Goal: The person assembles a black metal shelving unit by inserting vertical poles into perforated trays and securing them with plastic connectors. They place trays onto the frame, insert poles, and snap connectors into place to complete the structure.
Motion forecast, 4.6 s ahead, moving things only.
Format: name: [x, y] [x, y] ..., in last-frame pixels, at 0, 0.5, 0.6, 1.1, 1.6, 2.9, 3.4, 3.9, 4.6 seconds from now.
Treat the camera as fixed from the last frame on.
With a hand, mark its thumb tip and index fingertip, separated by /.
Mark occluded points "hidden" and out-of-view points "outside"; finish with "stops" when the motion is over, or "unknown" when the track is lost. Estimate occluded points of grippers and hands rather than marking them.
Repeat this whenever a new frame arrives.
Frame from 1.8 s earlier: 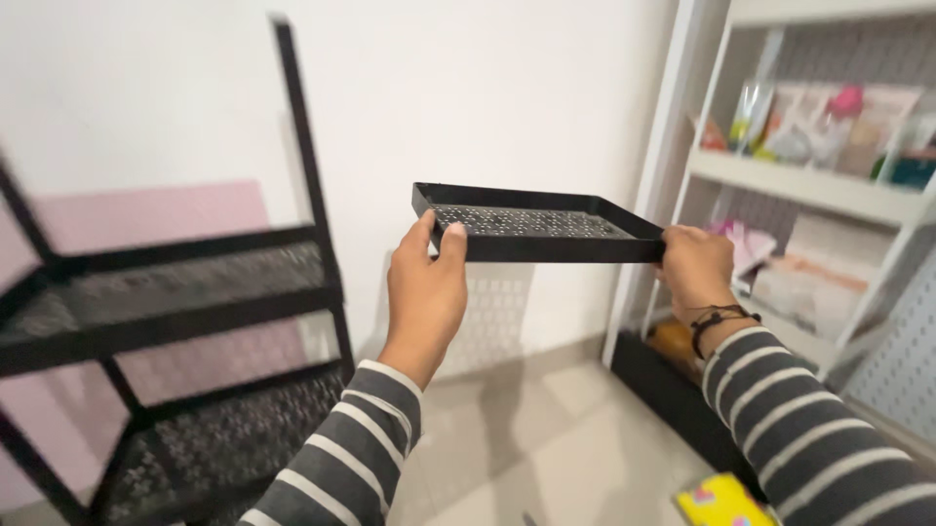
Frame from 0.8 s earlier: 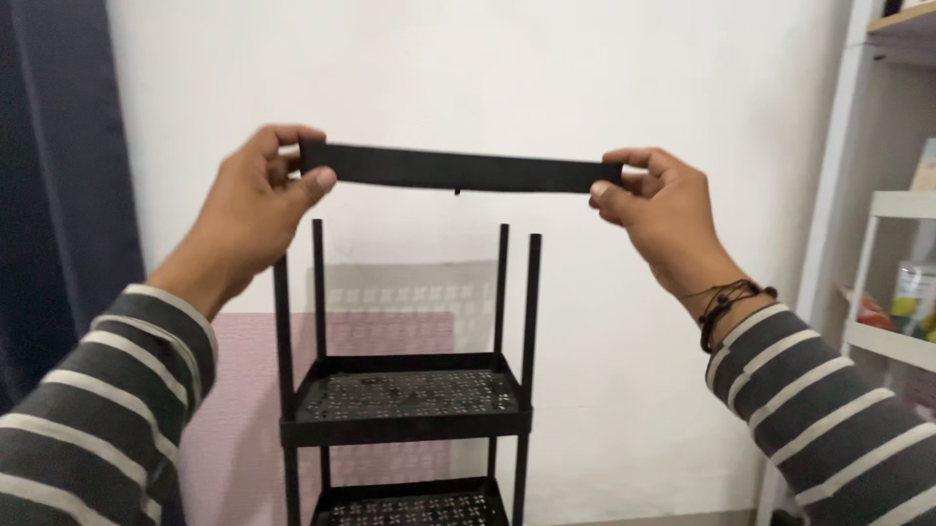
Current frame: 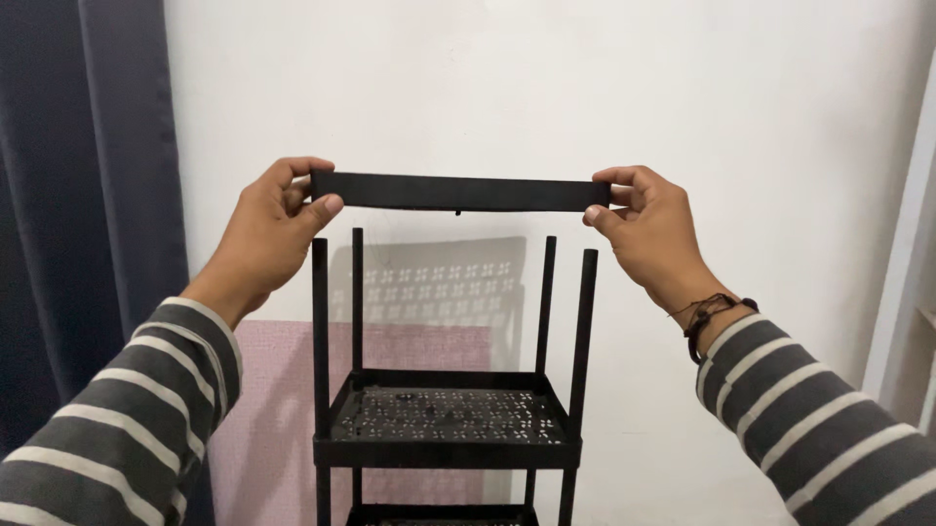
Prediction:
black perforated tray: [461, 193] [457, 218] [458, 219] [464, 224] [466, 229] [469, 230] [469, 234] [469, 234] [473, 241]
black tiered shelving rack: [449, 424] [449, 424] [449, 424] [449, 424] [449, 424] [456, 420] [457, 423] [455, 426] [476, 442]
left hand: [337, 199]/[332, 172] [338, 226]/[333, 197] [338, 227]/[333, 197] [343, 235]/[337, 205] [344, 238]/[337, 207] [331, 204]/[336, 241] [327, 208]/[331, 245] [325, 206]/[329, 242] [406, 218]/[385, 214]
right hand: [590, 213]/[595, 183] [586, 228]/[586, 211] [589, 229]/[590, 214] [597, 240]/[603, 222] [595, 250]/[608, 232] [608, 217]/[602, 254] [608, 228]/[615, 256] [611, 226]/[619, 256] [456, 224]/[470, 253]

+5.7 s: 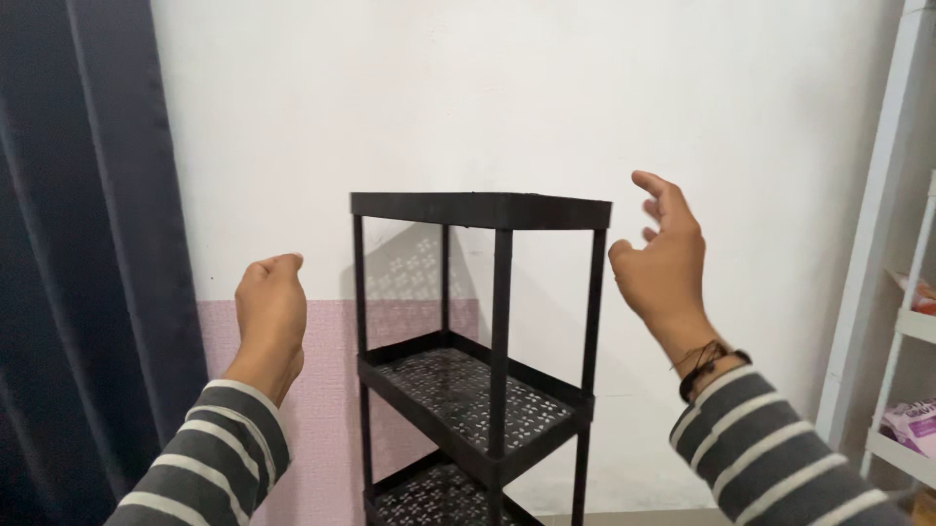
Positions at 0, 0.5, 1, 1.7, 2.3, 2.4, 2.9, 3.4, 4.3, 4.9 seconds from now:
black perforated tray: [480, 209] [462, 202] [462, 208] [488, 211] [487, 217] [490, 214] [485, 221] stops
left hand: [295, 256]/[297, 263] [314, 262]/[283, 260] [324, 260]/[288, 253] [342, 216]/[358, 197] [341, 195]/[356, 206] [348, 183]/[360, 206] [349, 201]/[359, 228] [349, 205]/[360, 235] [343, 201]/[367, 250] [346, 198]/[362, 250]
right hand: [622, 241]/[633, 179] [506, 248]/[564, 187] [561, 272]/[587, 181] [629, 212]/[614, 186] [646, 185]/[611, 202] [642, 179]/[611, 204] [619, 189]/[620, 227] [619, 204]/[629, 232] [621, 198]/[613, 248] [624, 197]/[615, 244]

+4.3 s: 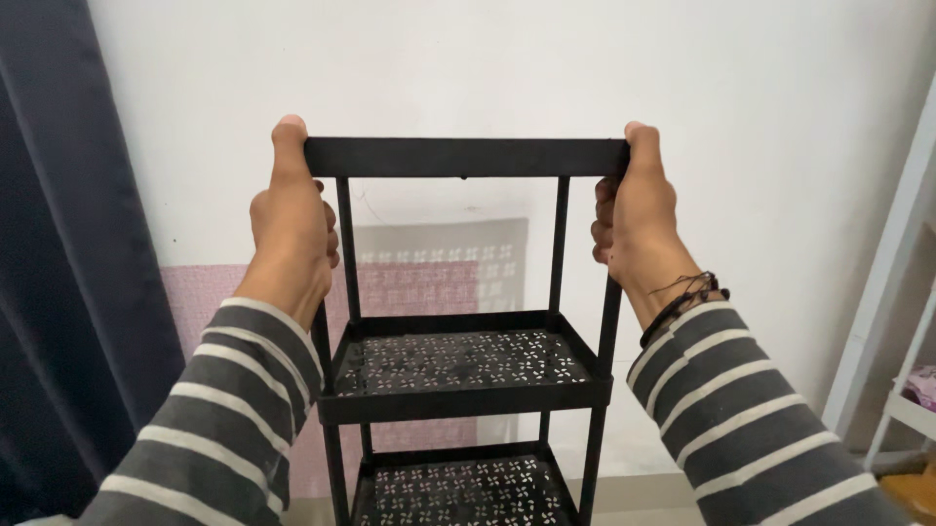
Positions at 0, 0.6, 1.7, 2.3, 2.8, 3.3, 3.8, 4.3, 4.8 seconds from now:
black perforated tray: [467, 156] [471, 157] [475, 151] [479, 151] [478, 133] [454, 180] hidden hidden hidden
black tiered shelving rack: [464, 370] [467, 361] [469, 356] [472, 352] [476, 341] outside stops
left hand: [289, 117]/[324, 184] [294, 114]/[318, 184] [302, 113]/[327, 172] [314, 115]/[339, 169] [298, 104]/[333, 151] [287, 320]/[284, 321] outside outside outside
right hand: [637, 124]/[623, 186] [640, 124]/[625, 182] [638, 118]/[626, 180] [633, 122]/[614, 181] [651, 127]/[611, 182] [624, 292]/[629, 298] outside outside outside

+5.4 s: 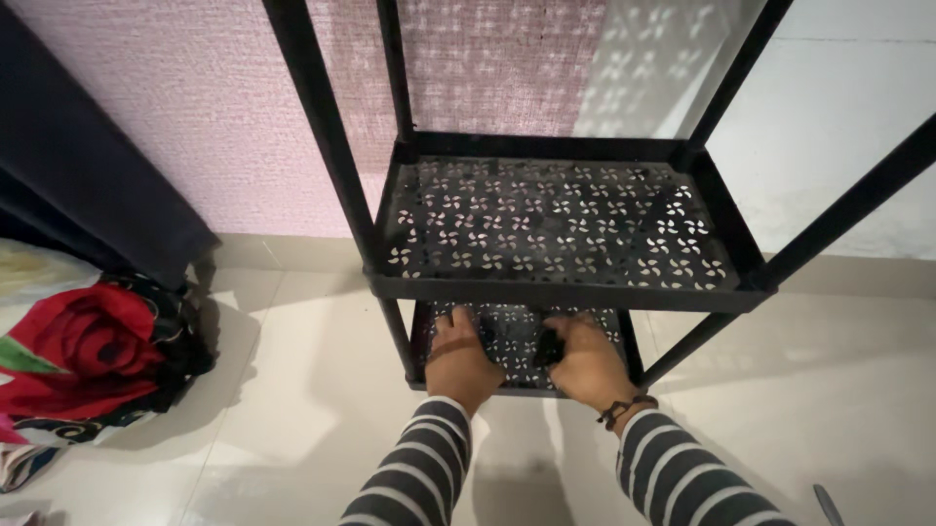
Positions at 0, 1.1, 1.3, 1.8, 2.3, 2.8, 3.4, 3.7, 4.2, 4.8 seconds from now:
bunch of black plastic connectors: [538, 346] [512, 319] [507, 310] [483, 310] [475, 294] [473, 300] [458, 385] [379, 452] [221, 455] [242, 441]
left hand: [496, 369]/[470, 319] [504, 341]/[502, 321] [488, 306]/[500, 310] [469, 294]/[485, 303] [458, 279]/[475, 287] [453, 263]/[467, 256] [432, 268]/[459, 264] [384, 299]/[409, 300] [291, 297]/[331, 281] [291, 269]/[344, 248]
right hand: [562, 361]/[551, 318] [516, 338]/[514, 321] [506, 336]/[496, 315] [539, 309]/[543, 301] [521, 294]/[523, 284] [503, 273]/[496, 260] [577, 295]/[515, 289] [486, 406]/[461, 405] [340, 460]/[320, 472] [461, 339]/[441, 347]

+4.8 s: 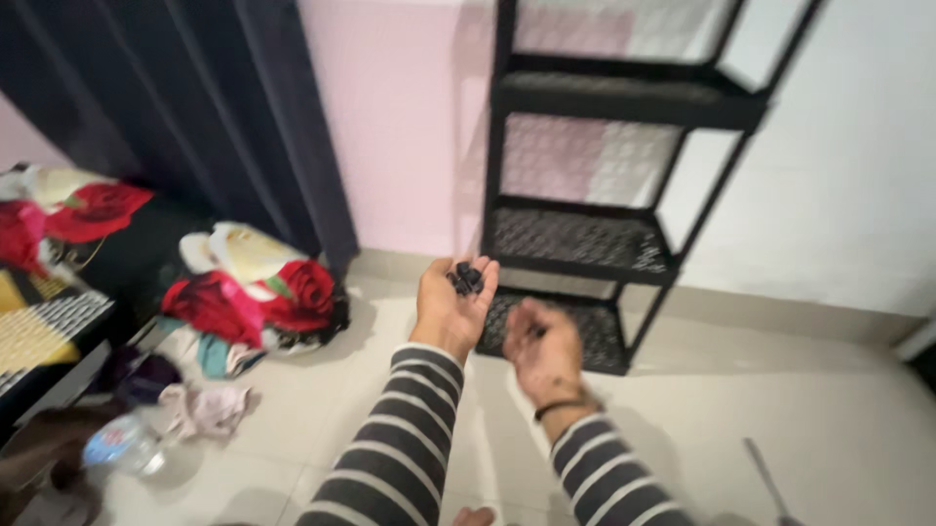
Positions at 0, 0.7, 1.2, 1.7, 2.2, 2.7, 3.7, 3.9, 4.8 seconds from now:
bunch of black plastic connectors: [465, 278] [660, 186] [712, 192] [687, 151] [681, 60] outside outside outside outside
black plastic hook connector: [537, 332] hidden hidden hidden [742, 51] outside outside hidden outside
left hand: [445, 260]/[471, 254] [616, 163]/[652, 162] [672, 175]/[709, 173] [651, 137]/[673, 139] [654, 46]/[688, 43] outside outside outside outside
right hand: [533, 312]/[522, 314] [814, 134]/[781, 110] [842, 158]/[808, 135] [782, 119]/[749, 94] [741, 32]/[720, 1] outside outside outside outside

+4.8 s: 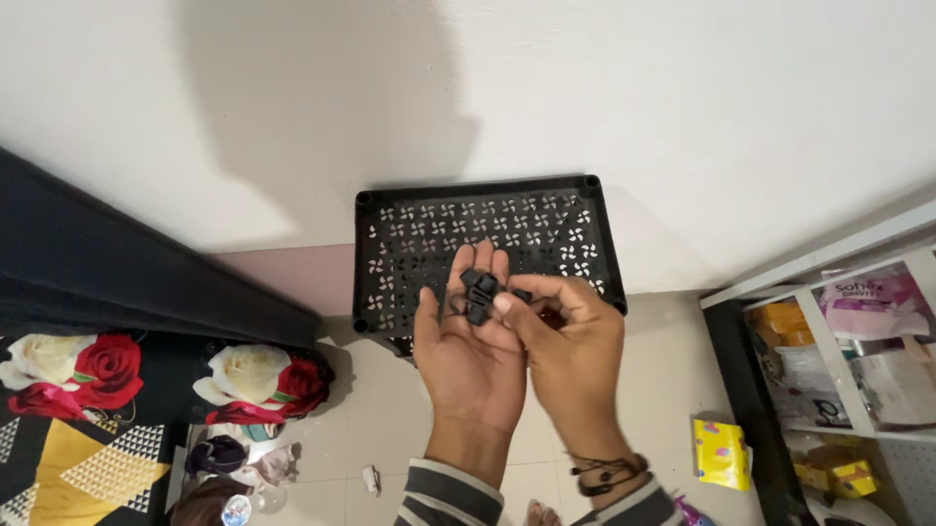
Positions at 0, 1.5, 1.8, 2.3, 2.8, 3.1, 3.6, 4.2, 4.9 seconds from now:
bunch of black plastic connectors: [477, 294] [452, 251] [451, 250] [450, 247] [450, 247] [456, 248] [450, 249] [443, 251] [453, 246]
black plastic hook connector: [521, 297] [620, 308] stops
left hand: [424, 291]/[468, 247] [435, 234]/[453, 218] [434, 232]/[453, 218] [434, 232]/[452, 217] [434, 230]/[453, 216] [439, 230]/[459, 217] [439, 230]/[465, 217] [435, 231]/[458, 221] [435, 232]/[457, 213]
right hand: [503, 298]/[512, 282] [617, 323]/[615, 302] [613, 312]/[612, 295] [617, 313]/[620, 304] [612, 308]/[618, 309] [602, 296]/[615, 286] [445, 222]/[432, 206] [459, 244]/[448, 231] [539, 199]/[543, 186]

